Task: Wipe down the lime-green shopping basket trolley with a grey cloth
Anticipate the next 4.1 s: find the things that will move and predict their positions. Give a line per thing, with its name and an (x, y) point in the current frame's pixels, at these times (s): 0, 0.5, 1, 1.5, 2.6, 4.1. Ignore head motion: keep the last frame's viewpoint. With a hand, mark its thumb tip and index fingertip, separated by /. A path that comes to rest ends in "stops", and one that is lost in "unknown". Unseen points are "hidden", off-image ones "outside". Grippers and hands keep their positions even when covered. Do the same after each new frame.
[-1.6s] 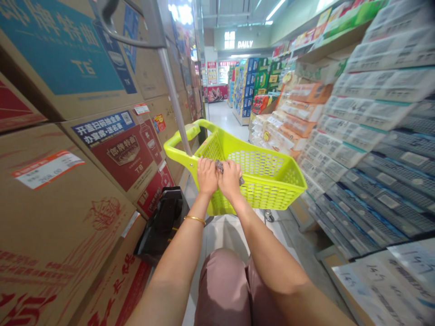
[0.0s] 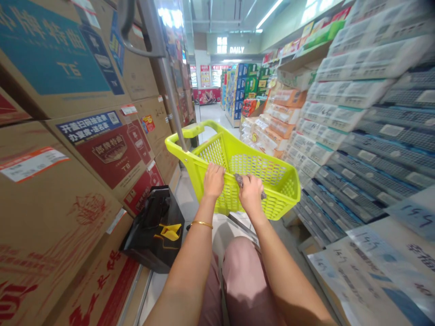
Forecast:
lime-green shopping trolley: (231, 172) (227, 171) (223, 170) stops
grey cloth: (245, 182) (229, 177) (243, 181) (229, 176) (242, 180) (242, 179)
left hand: (224, 170)/(225, 174) (219, 172)/(221, 175) (221, 170)/(222, 174) (219, 171)/(221, 174) (221, 170)/(221, 172) (233, 177)/(236, 179)
right hand: (243, 185)/(239, 177) (226, 179)/(223, 173) (243, 183)/(240, 176) (230, 180)/(225, 172) (243, 183)/(239, 174) (238, 182)/(237, 172)

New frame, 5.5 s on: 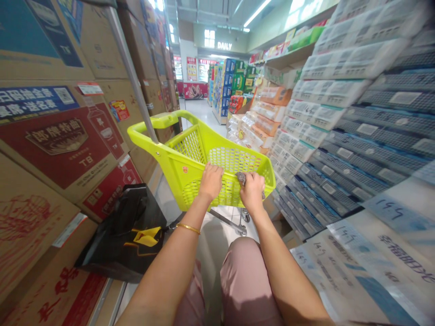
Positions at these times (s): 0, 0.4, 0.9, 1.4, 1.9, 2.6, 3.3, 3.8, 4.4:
lime-green shopping trolley: (207, 163) (209, 163) (211, 166) (218, 163) (219, 162) (218, 162) (215, 164) stops
grey cloth: (245, 179) (229, 176) (242, 179) (241, 181) (239, 181) (235, 179) (247, 185) (241, 184) (237, 183)
left hand: (221, 173)/(224, 176) (220, 173)/(224, 176) (224, 172)/(227, 176) (228, 175)/(231, 177) (229, 175)/(232, 176) (226, 177)/(231, 179) (232, 176)/(234, 180) stops
right hand: (246, 185)/(242, 174) (231, 180)/(227, 170) (242, 182)/(242, 177) (240, 184)/(238, 179) (240, 185)/(237, 176) (234, 181)/(233, 176) (250, 190)/(246, 180) (244, 188)/(241, 177) (238, 185)/(235, 176)

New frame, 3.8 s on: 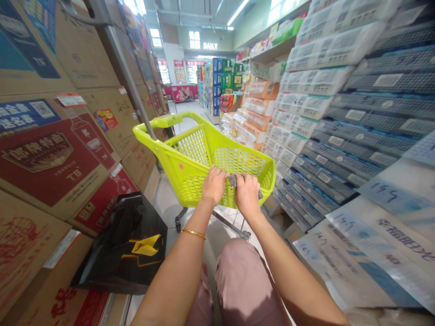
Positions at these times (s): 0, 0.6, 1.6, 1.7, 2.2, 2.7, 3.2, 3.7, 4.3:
grey cloth: (236, 182) (232, 181) (232, 181) (231, 181) (247, 184) (229, 182) (222, 186) (215, 182) (219, 188)
left hand: (225, 175)/(228, 179) (225, 176)/(230, 179) (224, 176)/(228, 178) (222, 176)/(228, 178) (220, 172)/(223, 174) (225, 181)/(229, 180) (212, 175)/(215, 179) (211, 179)/(216, 181) (209, 178)/(213, 182)
right hand: (240, 186)/(236, 176) (233, 184)/(229, 174) (231, 182)/(229, 173) (231, 182)/(228, 173) (252, 191)/(246, 179) (231, 187)/(228, 182) (228, 193)/(223, 181) (218, 186)/(215, 183) (222, 194)/(219, 186)

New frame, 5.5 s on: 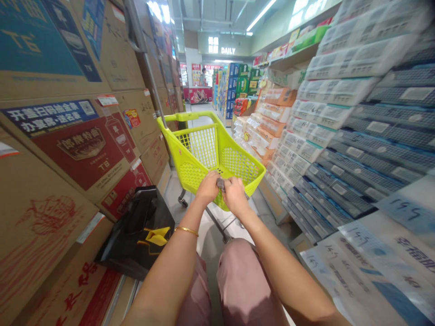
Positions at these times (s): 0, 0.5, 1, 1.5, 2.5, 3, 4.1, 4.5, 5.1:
grey cloth: (222, 185) (228, 191) (216, 192) (225, 194) (227, 206) (233, 197) (221, 197) (223, 206) (225, 200)
left hand: (219, 180)/(223, 183) (219, 179)/(220, 185) (213, 183)/(215, 189) (223, 185)/(223, 189) (223, 195)/(226, 188) (225, 199)/(226, 195) (220, 198)/(221, 194) (219, 195)/(222, 194) (222, 194)/(224, 196)
right hand: (224, 189)/(221, 182) (227, 194)/(229, 193) (217, 197)/(216, 189) (227, 200)/(221, 196) (233, 213)/(226, 207) (237, 201)/(233, 194) (225, 200)/(220, 197) (227, 210)/(222, 207) (229, 203)/(224, 201)

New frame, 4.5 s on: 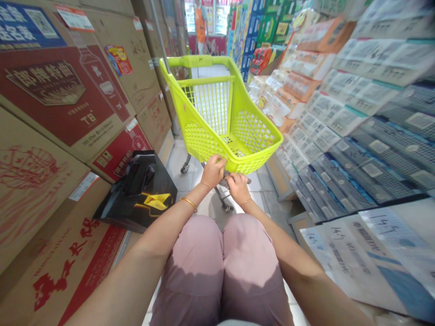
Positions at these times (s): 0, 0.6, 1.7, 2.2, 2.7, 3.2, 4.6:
grey cloth: (226, 177) (229, 171) (227, 178) (228, 174) (247, 161) (248, 159) (229, 157)
left hand: (223, 165)/(226, 164) (226, 164)/(228, 167) (226, 164)/(228, 166) (223, 164)/(227, 164) (228, 164)/(231, 160) (235, 157)/(238, 160) (216, 153)/(220, 156)
right hand: (230, 182)/(225, 178) (233, 175)/(228, 172) (233, 181)/(227, 178) (235, 178)/(228, 175) (249, 170)/(248, 159) (252, 165)/(247, 156) (237, 165)/(230, 154)

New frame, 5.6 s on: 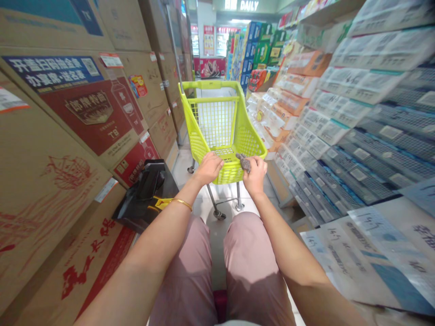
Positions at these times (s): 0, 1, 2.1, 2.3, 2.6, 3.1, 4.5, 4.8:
lime-green shopping trolley: (222, 134) (223, 133) (223, 133) (223, 133) (222, 136) (231, 135) (237, 135) (236, 134)
grey cloth: (244, 163) (246, 161) (241, 159) (237, 160) (233, 162) (233, 162) (258, 164) (233, 165)
right hand: (246, 170)/(243, 160) (249, 165)/(244, 159) (242, 161)/(242, 160) (238, 161)/(239, 161) (235, 164)/(235, 163) (235, 165)/(234, 162) (260, 171)/(258, 162) (237, 171)/(233, 163)

